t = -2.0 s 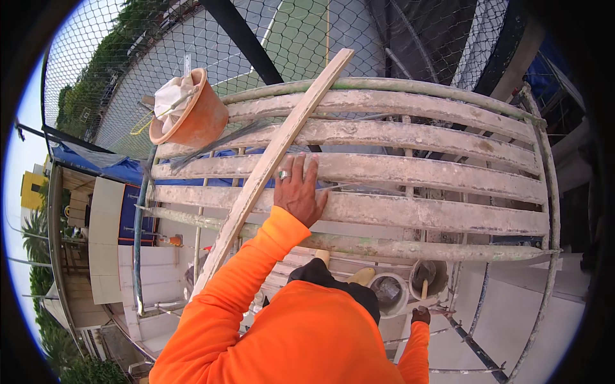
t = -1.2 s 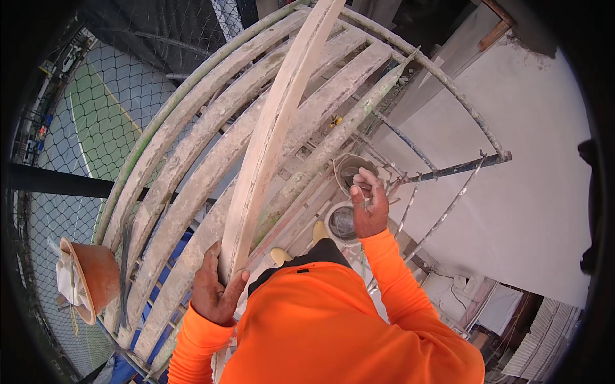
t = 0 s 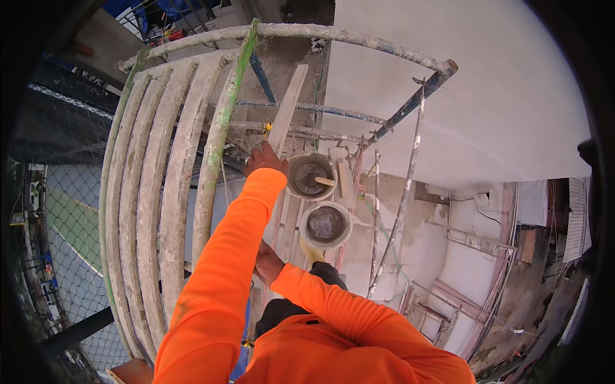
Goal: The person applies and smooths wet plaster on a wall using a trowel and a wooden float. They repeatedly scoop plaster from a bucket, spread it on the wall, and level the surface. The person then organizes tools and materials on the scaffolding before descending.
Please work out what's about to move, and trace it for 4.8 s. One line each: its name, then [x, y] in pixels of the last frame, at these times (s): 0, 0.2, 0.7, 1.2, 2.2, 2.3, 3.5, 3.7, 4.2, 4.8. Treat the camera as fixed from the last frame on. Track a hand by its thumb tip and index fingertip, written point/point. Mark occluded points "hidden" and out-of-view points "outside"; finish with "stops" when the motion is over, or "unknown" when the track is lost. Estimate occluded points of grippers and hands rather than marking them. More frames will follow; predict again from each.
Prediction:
long wooden plank: [276, 142] [288, 180] [321, 192] [294, 74] hidden hidden hidden hidden hidden hidden
orange bucket with cloth and tools: [131, 372] [131, 372] [131, 372] [131, 372] [131, 372] [131, 372] [136, 376] [134, 372] [136, 373] outside
thick bundle of straight tie wires: [156, 370] [156, 370] [156, 370] [156, 370] [156, 370] [156, 370] [160, 370] [158, 377] outside outside
left hand: [285, 163]/[264, 148] [290, 200]/[264, 182] [277, 254]/[263, 222] [221, 228]/[225, 200] [220, 333]/[191, 320] [215, 344]/[187, 334] outside outside outside outside
right hand: [244, 248]/[241, 236] [280, 200]/[281, 198] [316, 232]/[332, 229] [297, 90]/[313, 79] [302, 192]/[309, 174] [292, 183]/[298, 163] [161, 363]/[156, 363] [156, 364]/[151, 363] [131, 374]/[123, 375] outside

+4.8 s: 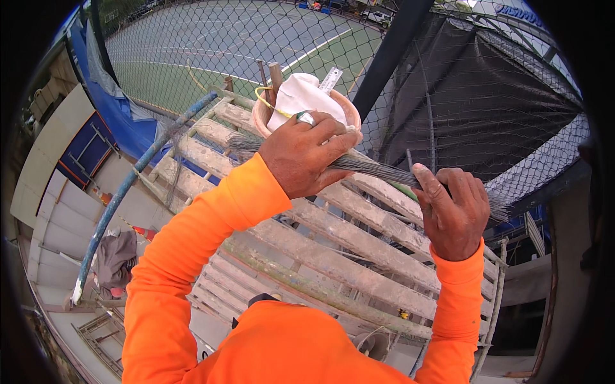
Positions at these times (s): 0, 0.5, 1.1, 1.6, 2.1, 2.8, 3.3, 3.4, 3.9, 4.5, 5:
orange bucket with cloth and tools: [304, 108] [304, 108] [304, 108] [304, 108] [304, 108] [304, 108] [304, 108] [304, 108] [312, 131] [457, 327] outside
thick bundle of straight tie wires: [370, 168] [408, 199] [376, 205] [364, 202] [334, 210] [381, 101] [293, 119] [286, 117] [316, 123] [473, 348] outside
left hand: [347, 165]/[350, 136] [355, 207]/[346, 193] [322, 198]/[323, 179] [308, 205]/[318, 211] [299, 199]/[320, 202] [295, 181]/[287, 167] [148, 159]/[140, 157] [168, 171]/[157, 169] [226, 254]/[226, 223] [283, 270]/[289, 252] [320, 294]/[337, 277]
right hand: [419, 190]/[420, 162] [435, 207]/[449, 194] [406, 221]/[421, 221] [387, 238]/[394, 240] [336, 260]/[323, 263] [391, 142]/[395, 145] [322, 108]/[327, 92] [307, 114]/[316, 96] [356, 59]/[359, 67] [562, 324]/[562, 321] outside

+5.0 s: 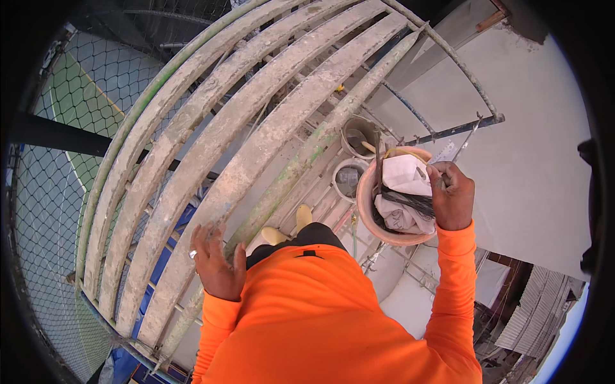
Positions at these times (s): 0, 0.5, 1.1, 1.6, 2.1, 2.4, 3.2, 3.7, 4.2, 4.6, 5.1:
orange bucket with cloth and tools: [400, 197] [313, 185] [321, 173] [315, 173] stops
thick bundle of straight tie wires: [407, 201] hidden hidden hidden hidden hidden [314, 180] stops
thin bundle of tangled wires: [142, 349] [142, 349] [142, 349] [142, 349] [142, 349] [163, 346] [362, 161] [450, 145] [401, 127] [386, 128] [398, 142]
left hand: [239, 247]/[220, 226] [261, 218]/[244, 183] [257, 219]/[245, 186] [293, 215]/[258, 182] [135, 338]/[135, 357] [146, 337]/[144, 336] [300, 214]/[322, 196] [391, 191]/[382, 142] [422, 140]/[403, 109] [408, 114]/[384, 82] [395, 128]/[381, 98]
right hand: [428, 170]/[432, 170] [318, 193]/[320, 188] [308, 182]/[311, 175] [325, 194]/[329, 183] [332, 197]/[337, 189] [316, 198]/[321, 187] [376, 173]/[364, 145] [443, 161]/[441, 145] [395, 175]/[402, 143] [406, 184]/[396, 175] [413, 194]/[407, 191]

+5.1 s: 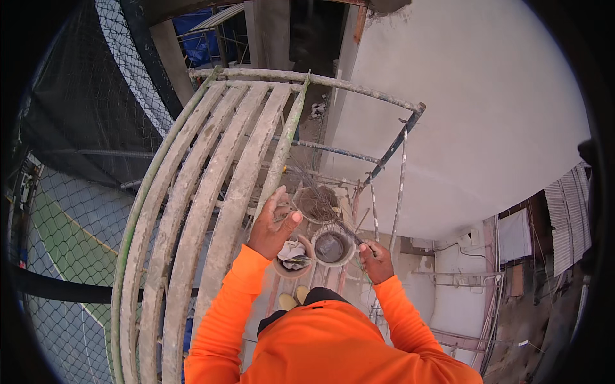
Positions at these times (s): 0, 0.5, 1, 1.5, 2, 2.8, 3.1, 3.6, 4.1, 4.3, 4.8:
thin bundle of tangled wires: [327, 209] [351, 227] [342, 197] hidden hidden hidden hidden hidden hidden hidden hidden
slatted metal scaffold platform with green rails: [190, 206] [190, 206] [190, 206] [190, 206] [190, 206] [198, 304] [193, 276] [143, 240] [122, 256] [124, 250] [125, 215]
left hand: [297, 215]/[282, 191] [271, 207]/[262, 183] [271, 208]/[259, 180] [278, 206]/[264, 179] [296, 302]/[283, 293] outside outside outside unknown
right hand: [361, 246]/[357, 245] [364, 253]/[362, 251] [349, 208]/[346, 205] [311, 166]/[310, 162] [311, 242]/[312, 240] [261, 183]/[262, 193] [255, 181]/[254, 187] [199, 214]/[187, 167] [152, 161]/[147, 152] [133, 155]/[128, 142] [107, 146]/[104, 126]

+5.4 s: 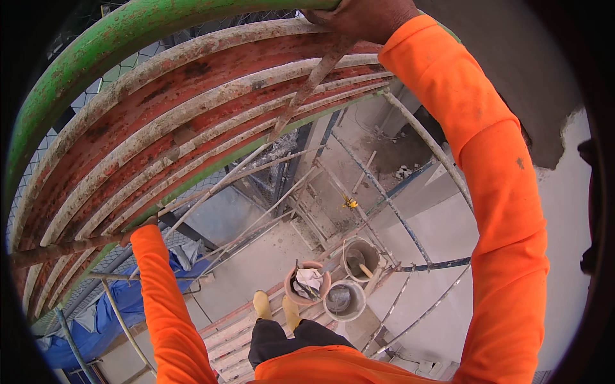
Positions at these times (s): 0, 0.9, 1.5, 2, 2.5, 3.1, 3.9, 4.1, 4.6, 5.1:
slatted metal scaffold platform with green rails: [187, 125] [197, 180] [214, 253] [237, 273] [219, 313] [217, 303] [211, 330] [201, 335] [188, 347] [179, 339]
left hand: [113, 214]/[134, 200] [118, 285]/[138, 268] [124, 317]/[140, 300] [126, 324]/[140, 309] [129, 364]/[139, 350] [122, 377]/[131, 365] outside outside [142, 383]/[149, 371] [139, 356]/[149, 348]
right hand: [314, 1]/outside outside [356, 196]/[362, 92] [299, 222]/[287, 198] [290, 240]/[274, 222] [286, 229]/[276, 212] [264, 256]/[254, 248] [255, 269]/[240, 257] [172, 349]/[169, 310] [188, 331]/[190, 288]

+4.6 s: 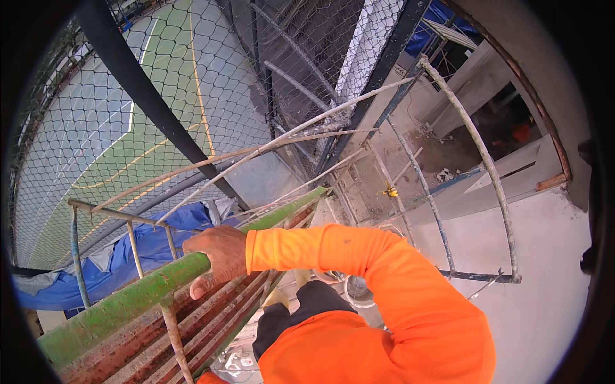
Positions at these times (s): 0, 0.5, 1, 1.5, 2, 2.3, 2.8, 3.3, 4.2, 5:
slatted metal scaffold platform with green rails: [216, 302] [202, 287] [228, 194] [290, 237] [305, 254] [327, 266] [310, 271] [286, 293] [257, 294] [283, 258]
left hand: [147, 330]/[158, 319] [153, 303]/[165, 295] [145, 272]/[158, 265] [156, 259]/[169, 255] [169, 271]/[182, 266] [169, 268]/[183, 264] [203, 272]/[214, 269] [213, 294]/[229, 293] [236, 304]/[238, 305] [274, 377]/[279, 380]
right hand: [199, 302]/[201, 260] [223, 285]/[233, 241] [355, 236]/[344, 221] [382, 243]/[370, 229] [404, 240]/[400, 227] [440, 280]/[457, 251] [380, 291]/[362, 270] [336, 304]/[313, 285] [310, 296]/[288, 281] [309, 260]/[296, 256]

